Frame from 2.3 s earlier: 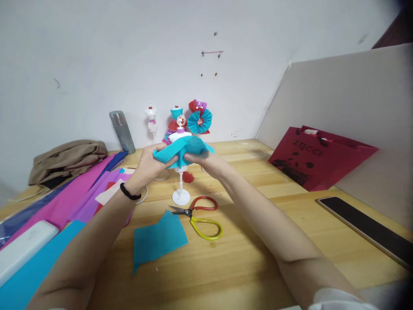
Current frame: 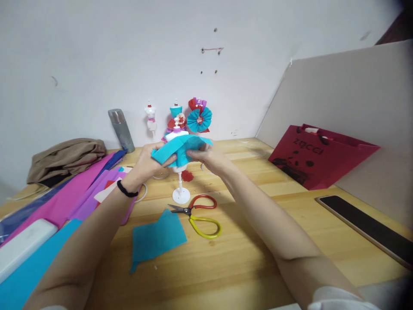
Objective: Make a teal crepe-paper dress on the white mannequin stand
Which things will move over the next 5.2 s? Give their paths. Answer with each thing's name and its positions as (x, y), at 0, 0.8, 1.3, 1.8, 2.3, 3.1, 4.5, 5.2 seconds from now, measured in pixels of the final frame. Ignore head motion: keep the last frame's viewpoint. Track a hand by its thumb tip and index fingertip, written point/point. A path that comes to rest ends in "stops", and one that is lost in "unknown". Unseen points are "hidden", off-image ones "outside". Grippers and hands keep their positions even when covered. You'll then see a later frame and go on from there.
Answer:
teal crepe-paper dress piece: (181, 149) (182, 150) (180, 150) (180, 151) (180, 151) (180, 149) (174, 135) (175, 138)
left hand: (181, 159)/(170, 160) (178, 159)/(169, 161) (181, 161)/(170, 160) (182, 163)/(169, 160) (183, 163)/(170, 160) (183, 159)/(169, 159) (175, 146)/(169, 143) (175, 147)/(172, 140)
right hand: (184, 153)/(181, 144) (183, 158)/(180, 150) (182, 156)/(178, 148) (182, 157)/(179, 148) (182, 157)/(180, 146) (190, 153)/(195, 152) (182, 153)/(182, 162) (185, 139)/(189, 142)

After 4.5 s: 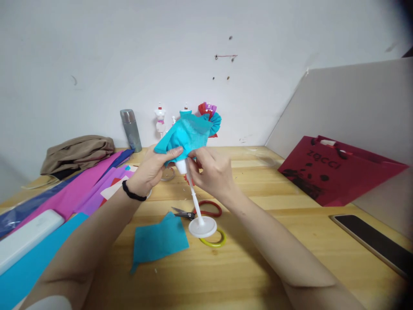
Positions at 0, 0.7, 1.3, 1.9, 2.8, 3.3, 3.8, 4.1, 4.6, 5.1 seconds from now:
white mannequin stand: (183, 169) (184, 170) (188, 175) (189, 175) (185, 174) (182, 172) (181, 171) (181, 170) stops
teal crepe-paper dress piece: (184, 138) (185, 140) (188, 143) (184, 146) (184, 149) (180, 150) (179, 148) (179, 147) (183, 147) (183, 146)
left hand: (185, 149)/(179, 145) (185, 150)/(182, 143) (187, 156)/(187, 143) (187, 159)/(187, 150) (188, 160)/(180, 158) (186, 162)/(178, 159) (185, 160)/(177, 157) (187, 159)/(179, 155) (190, 161)/(183, 156) (188, 158)/(182, 156)
right hand: (191, 156)/(191, 165) (195, 143)/(198, 146) (192, 147)/(194, 147) (187, 152)/(195, 153) (198, 142)/(194, 150) (190, 154)/(193, 154) (188, 156)/(188, 151) (182, 158)/(185, 150) (184, 154)/(186, 152) (185, 156)/(187, 154)

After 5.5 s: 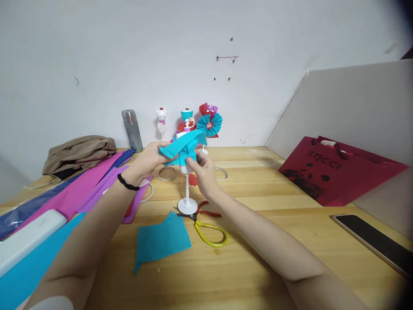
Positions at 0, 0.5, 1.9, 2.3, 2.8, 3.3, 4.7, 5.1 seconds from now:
white mannequin stand: (187, 170) (186, 171) (197, 163) (200, 162) (199, 164) (186, 152) (180, 161) (180, 160)
teal crepe-paper dress piece: (183, 147) (183, 149) (199, 142) (204, 135) (206, 134) (190, 131) (184, 141) (185, 142)
left hand: (184, 161)/(177, 156) (179, 163)/(179, 156) (188, 159)/(197, 167) (202, 174)/(203, 183) (209, 178)/(205, 180) (195, 167)/(191, 169) (184, 148)/(182, 152) (184, 147)/(183, 149)
right hand: (185, 158)/(186, 156) (188, 157)/(185, 154) (202, 148)/(193, 143) (207, 143)/(196, 141) (204, 143)/(194, 144) (185, 160)/(181, 157) (177, 171)/(174, 169) (203, 155)/(205, 163)

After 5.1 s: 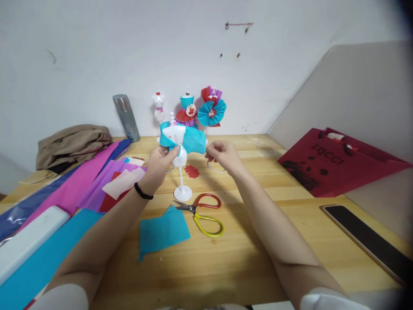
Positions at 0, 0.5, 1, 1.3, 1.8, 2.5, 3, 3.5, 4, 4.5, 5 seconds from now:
white mannequin stand: (179, 158) (187, 161) (186, 161) (185, 160) (186, 160) (184, 161) (184, 160) (186, 158) (183, 159) (183, 155) (190, 160)
teal crepe-paper dress piece: (185, 139) (196, 142) (193, 142) (191, 142) (191, 143) (186, 145) (184, 144) (184, 142) (179, 139) (187, 138) (201, 146)
left hand: (184, 146)/(182, 146) (196, 152)/(192, 149) (194, 151)/(190, 149) (193, 150)/(189, 148) (193, 152)/(190, 148) (188, 152)/(186, 153) (182, 149)/(182, 159) (192, 156)/(185, 161) (187, 151)/(183, 151) (188, 156)/(184, 156) (192, 162)/(191, 152)
right hand: (203, 150)/(205, 158) (206, 139)/(201, 140) (196, 147)/(197, 150) (196, 148)/(198, 153) (203, 144)/(203, 153) (191, 157)/(189, 157) (193, 158)/(185, 158) (197, 156)/(186, 150) (204, 153)/(193, 152) (206, 150)/(211, 151) (205, 153)/(210, 145)

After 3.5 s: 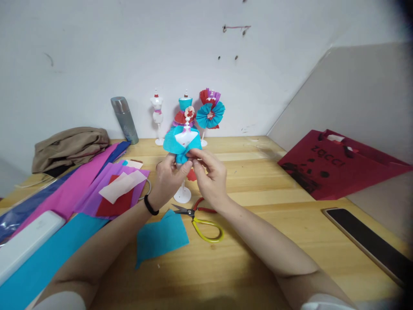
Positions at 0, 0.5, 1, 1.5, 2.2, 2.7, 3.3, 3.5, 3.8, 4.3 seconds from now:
white mannequin stand: (184, 162) (181, 162) (181, 159) (188, 164) (184, 171) (188, 175) (182, 167) stops
teal crepe-paper dress piece: (182, 146) (177, 142) (185, 141) (199, 149) (200, 155) (195, 150) (187, 144) stops
left hand: (190, 160)/(183, 164) (184, 154)/(181, 154) (186, 160)/(181, 159) (190, 165)/(189, 155) (193, 171)/(194, 163) (195, 165)/(193, 168) (193, 160)/(186, 160) (185, 150)/(182, 158) (185, 150)/(180, 159) (185, 154)/(178, 161)
right hand: (195, 160)/(184, 153) (202, 157)/(191, 155) (203, 154)/(208, 155) (203, 157)/(208, 149) (215, 152)/(209, 152) (216, 148)/(212, 145) (193, 164)/(180, 159) (192, 162)/(182, 157) (185, 163)/(186, 160) (186, 164)/(184, 165)

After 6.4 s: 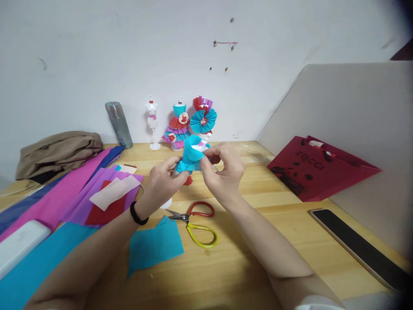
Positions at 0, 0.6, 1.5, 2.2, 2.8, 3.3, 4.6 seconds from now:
white mannequin stand: (181, 171) (171, 179) (172, 187) (182, 174) (173, 179) (180, 176) (177, 180)
teal crepe-paper dress piece: (191, 153) (179, 153) (180, 161) (185, 148) (179, 149) (183, 148) (185, 152)
left hand: (189, 172)/(189, 166) (171, 161)/(178, 171) (177, 166)/(183, 177) (189, 164)/(190, 162) (174, 161)/(185, 169) (180, 160)/(186, 168) (171, 151)/(192, 181)
right hand: (205, 155)/(204, 163) (206, 150)/(206, 155) (184, 176)/(181, 176) (181, 161)/(186, 159) (191, 157)/(198, 151) (188, 158)/(191, 162) (197, 156)/(199, 159)

